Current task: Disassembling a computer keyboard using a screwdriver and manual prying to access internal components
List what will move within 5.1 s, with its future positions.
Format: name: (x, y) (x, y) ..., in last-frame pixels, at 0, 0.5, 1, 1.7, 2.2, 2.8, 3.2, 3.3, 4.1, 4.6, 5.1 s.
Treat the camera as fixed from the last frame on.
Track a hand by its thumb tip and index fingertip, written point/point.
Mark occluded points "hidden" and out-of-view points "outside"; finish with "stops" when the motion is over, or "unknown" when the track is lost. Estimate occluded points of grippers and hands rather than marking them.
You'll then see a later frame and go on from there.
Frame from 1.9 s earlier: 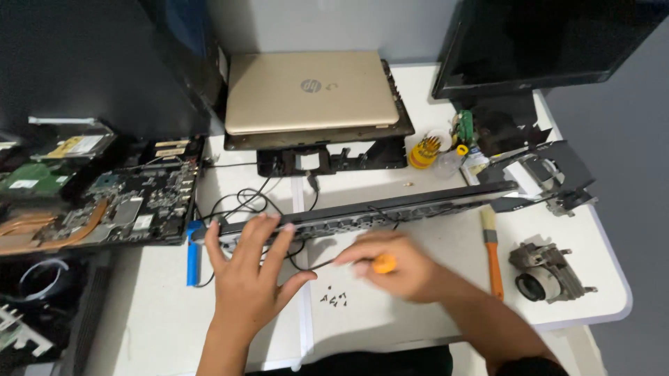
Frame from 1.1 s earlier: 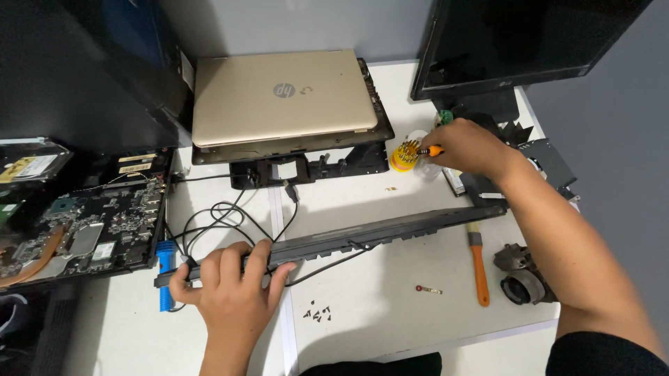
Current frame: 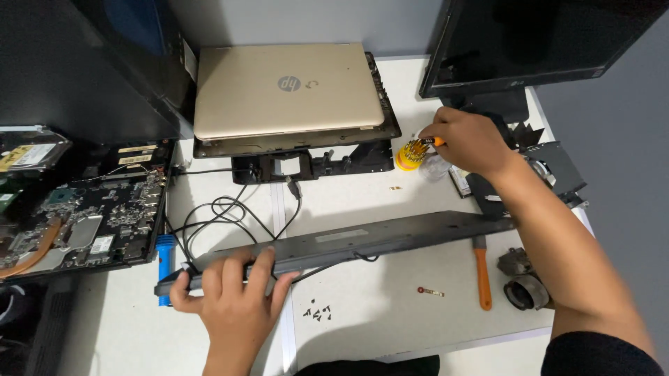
orange and black screwdriver: (438, 141) (428, 136) (450, 129) (530, 220) (439, 290) (395, 255) (373, 260) (368, 261) (334, 270) (331, 262) (325, 265)
left hand: (296, 267)/(268, 256) (295, 268)/(268, 256) (295, 272)/(269, 258) (286, 268)/(263, 246) (314, 261)/(310, 254) (320, 243)/(326, 231) (327, 266)/(328, 261) (325, 264)/(325, 261) (324, 258)/(324, 253) (314, 248)/(322, 256) (308, 252)/(317, 258)
right hand: (444, 143)/(423, 134) (433, 144)/(420, 136) (443, 135)/(437, 125) (507, 199)/(514, 188) (412, 277)/(416, 256) (358, 256)/(366, 231) (336, 254)/(351, 246) (333, 259)/(345, 248) (331, 277)/(320, 273) (328, 269)/(323, 272) (322, 272)/(313, 267)

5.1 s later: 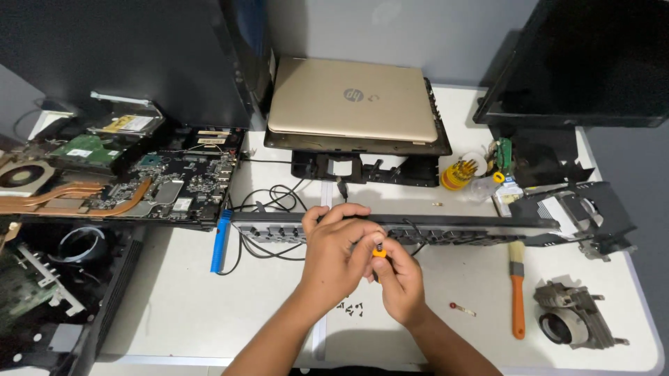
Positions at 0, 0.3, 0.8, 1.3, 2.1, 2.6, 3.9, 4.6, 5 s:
black wired keyboard: (395, 227) (393, 227) (387, 228) (384, 236) (379, 231) (383, 225) (388, 219) (379, 213) (364, 222)
orange and black screwdriver: (379, 253) (382, 250) (459, 232) (432, 238) (416, 202) (405, 233) (399, 223) (383, 179) (271, 209)
left hand: (376, 232)/(380, 241) (373, 237)/(379, 226) (358, 237)/(370, 232) (352, 247)/(365, 242) (328, 235)/(320, 222) (294, 233)/(291, 217) (308, 233)/(308, 228) (320, 229)/(315, 217) (298, 248)/(307, 232)
right hand: (378, 258)/(367, 254) (388, 254)/(372, 239) (453, 240)/(483, 223) (445, 251)/(457, 228) (411, 203)/(437, 187) (401, 242)/(425, 222) (371, 223)/(387, 227) (366, 178)/(389, 169) (246, 220)/(260, 206)

